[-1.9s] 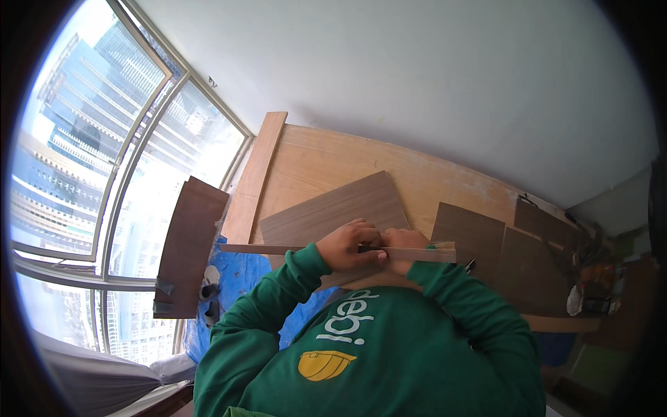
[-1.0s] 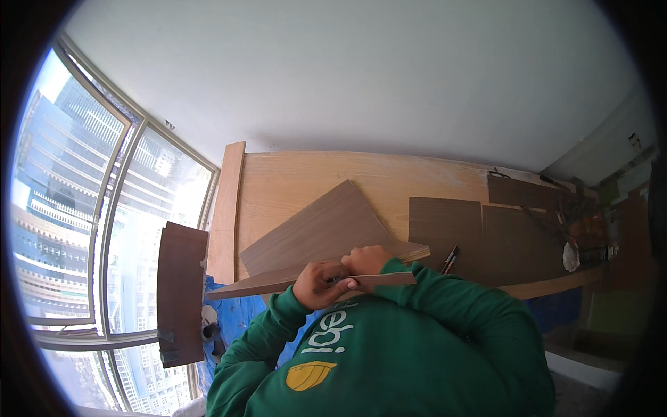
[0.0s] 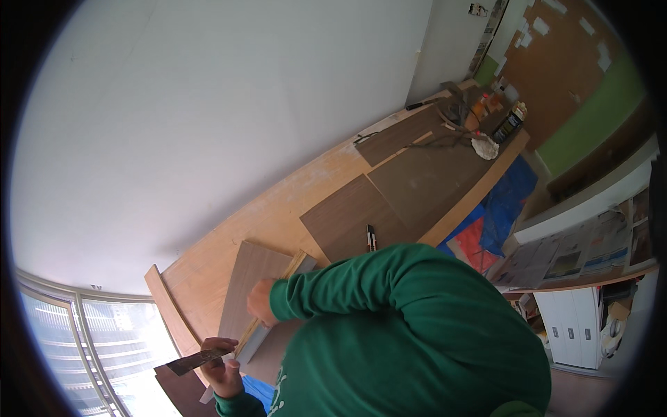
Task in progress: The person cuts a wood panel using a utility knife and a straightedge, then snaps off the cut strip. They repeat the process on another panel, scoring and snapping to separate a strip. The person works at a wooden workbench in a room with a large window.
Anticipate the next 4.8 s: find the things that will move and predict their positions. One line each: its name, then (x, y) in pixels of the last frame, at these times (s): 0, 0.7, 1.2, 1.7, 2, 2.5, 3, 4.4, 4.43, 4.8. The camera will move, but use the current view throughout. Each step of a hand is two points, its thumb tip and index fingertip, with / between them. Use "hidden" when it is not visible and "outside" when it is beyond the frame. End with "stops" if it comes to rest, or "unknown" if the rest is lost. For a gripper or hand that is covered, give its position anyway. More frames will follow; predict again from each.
brown edge banding strip: (203, 359) (246, 314) (224, 341) (237, 304) (207, 312) (159, 346) (221, 349) (201, 370) (200, 369) (109, 391)
plywood panel with white face: (266, 323) (267, 319) (275, 312) (274, 308) (274, 316) (250, 330) (234, 341) (239, 351) (239, 351) (226, 360)
left hand: (238, 357)/(228, 346) (237, 354)/(229, 356) (232, 364)/(232, 363) (220, 359)/(227, 370) (204, 365)/(214, 375) (175, 376)/(181, 375) (224, 359)/(216, 352) (203, 378)/(205, 370) (203, 378)/(205, 370) outside
right hand: (269, 323)/(266, 310) (260, 323)/(257, 316) (259, 352)/(251, 337) (261, 347)/(254, 333) (261, 347)/(257, 335) (253, 340)/(257, 323) (236, 353)/(236, 339) (242, 353)/(237, 346) (242, 352)/(237, 345) (245, 356)/(244, 343)

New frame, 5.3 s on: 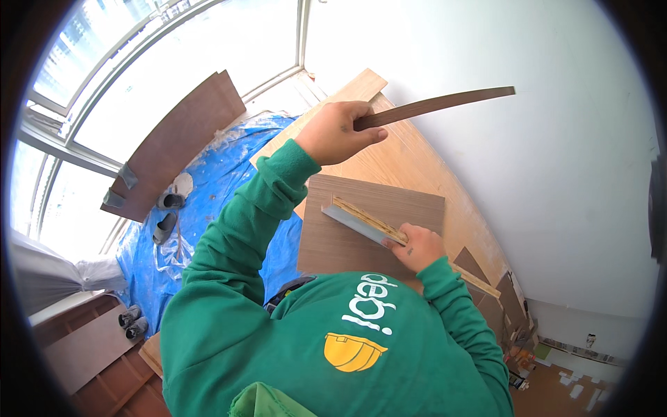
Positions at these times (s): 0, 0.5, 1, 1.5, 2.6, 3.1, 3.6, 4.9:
brown edge banding strip: (432, 104) (338, 115) (349, 150) (352, 140) (231, 202) (253, 211) hidden hidden
plywood panel with white face: (396, 240) (400, 242) (408, 249) (411, 252) (400, 244) (407, 248) (409, 249) (427, 257)
left hand: (385, 133)/(368, 129) (305, 166)/(300, 160) (311, 174)/(309, 165) (319, 169)/(322, 170) (230, 232)/(228, 233) (248, 217)/(232, 209) (294, 183)/(299, 192) (390, 245)/(417, 239)
right hand: (384, 243)/(407, 242) (399, 247)/(409, 234) (424, 265)/(439, 254) (422, 266)/(436, 255) (428, 266)/(440, 253) (427, 267)/(439, 255) (425, 266)/(438, 254) (449, 294)/(469, 270)

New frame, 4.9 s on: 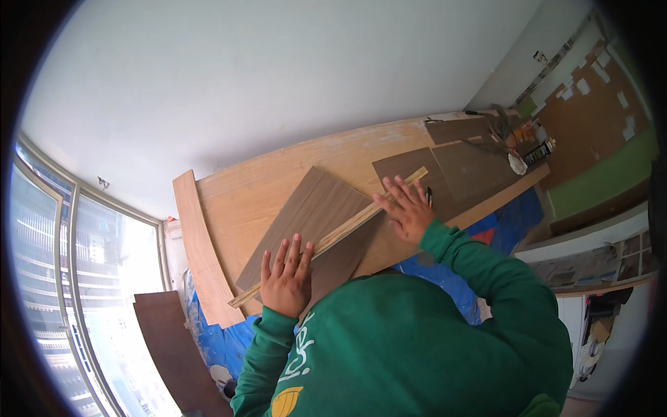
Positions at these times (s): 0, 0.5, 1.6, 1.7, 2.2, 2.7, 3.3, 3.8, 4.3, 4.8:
plywood panel with white face: (336, 238) (324, 243) (323, 243) (323, 244) (329, 241) (329, 240) (330, 240) (327, 239) (329, 236) (325, 241)
left hand: (305, 271)/(308, 246) (288, 274)/(285, 272) (284, 278)/(284, 272) (281, 276)/(280, 269) (286, 276)/(288, 264) (289, 273)/(291, 266) (285, 267)/(286, 266) (282, 269)/(286, 264) (289, 263)/(283, 261) (199, 310)/(198, 314)
right hand: (393, 221)/(375, 195) (390, 209)/(383, 184) (391, 206)/(383, 183) stops

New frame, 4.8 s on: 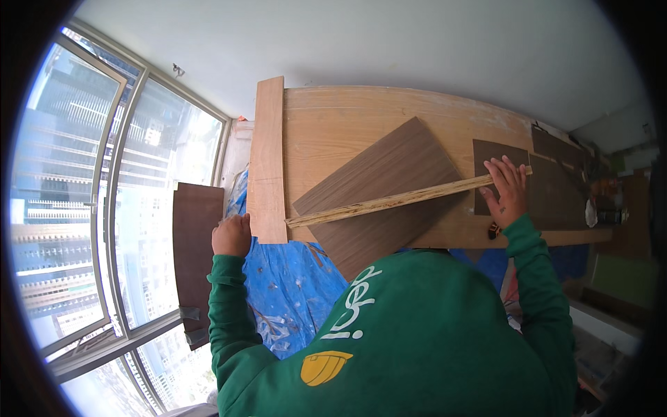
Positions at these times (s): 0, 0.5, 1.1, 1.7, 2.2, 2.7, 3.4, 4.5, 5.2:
plywood panel with white face: (409, 198) (411, 198) (414, 205) (475, 208) (465, 228) (461, 212) (411, 151) (382, 162) (397, 153)
slim black hand tool: hidden hidden (524, 207) (526, 223) (497, 310) (487, 317) (490, 316) (490, 316) hidden
left hand: (245, 221)/(242, 224) (346, 265)/(336, 256) (438, 223)/(458, 189) (445, 220)/(460, 185) (449, 220)/(451, 192) (431, 210)/(412, 198) (378, 93)/(352, 106) (362, 114)/(349, 116) (491, 260)/(490, 256)
right hand: (485, 190)/(488, 163) (483, 190)/(487, 164) (479, 196)/(486, 165) (526, 214)/(529, 207) (500, 291)/(502, 287) (485, 307)/(484, 305) (487, 301)/(487, 301) (492, 305)/(493, 305) (489, 328)/(484, 336)

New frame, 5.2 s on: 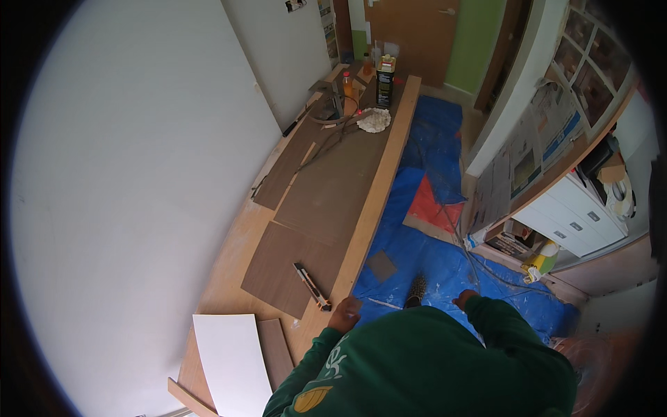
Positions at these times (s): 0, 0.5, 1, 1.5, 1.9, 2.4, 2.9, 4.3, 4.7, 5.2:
small red can cap: (360, 112) (360, 112) (360, 112) (357, 119) (363, 96) (385, 55) (386, 54) (379, 57) (384, 51) (384, 56)
left hand: (355, 312)/(355, 305) (359, 282)/(355, 287) (375, 155)/(374, 159) (355, 128)/(352, 133) (355, 109)/(356, 111) (378, 69)/(376, 71) (381, 65)/(378, 66) (375, 67)/(371, 65) (382, 61)/(378, 60) (383, 65)/(380, 64)
right hand: (451, 302)/(460, 304) (482, 298)/(482, 301) (486, 278)/(486, 284) (493, 199)/(494, 204) (477, 167)/(479, 171) (466, 146)/(464, 146) (468, 149)/(469, 150) (393, 69)/(386, 64) (390, 71)/(384, 65) (442, 119)/(439, 116)

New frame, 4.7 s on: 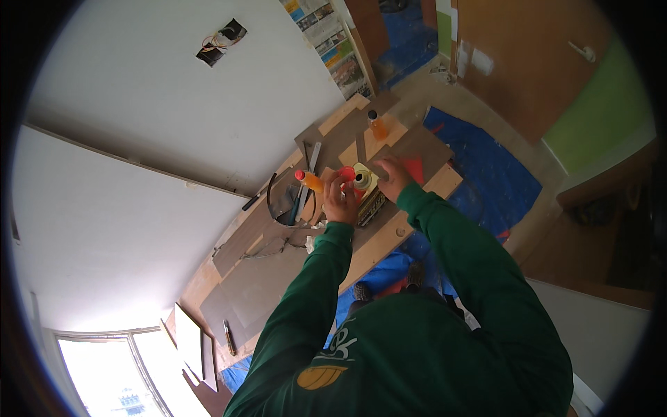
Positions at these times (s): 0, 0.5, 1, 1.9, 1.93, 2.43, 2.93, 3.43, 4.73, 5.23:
left hand: (348, 183)/(344, 175) (355, 182)/(354, 177) (355, 182)/(353, 176) (348, 169)/(348, 173) (348, 169)/(347, 174) (352, 170)/(352, 171) (353, 172)/(349, 172) (360, 167)/(356, 156) (344, 384)/(340, 383) (333, 397)/(331, 395)
right hand: (380, 182)/(376, 165) (446, 262)/(449, 254) (455, 274)/(459, 266) (452, 283)/(457, 279) (451, 283)/(457, 279) (456, 278)/(462, 276) (461, 280)/(465, 280) (466, 276)/(471, 276) (431, 255)/(432, 253) (344, 296)/(345, 293)

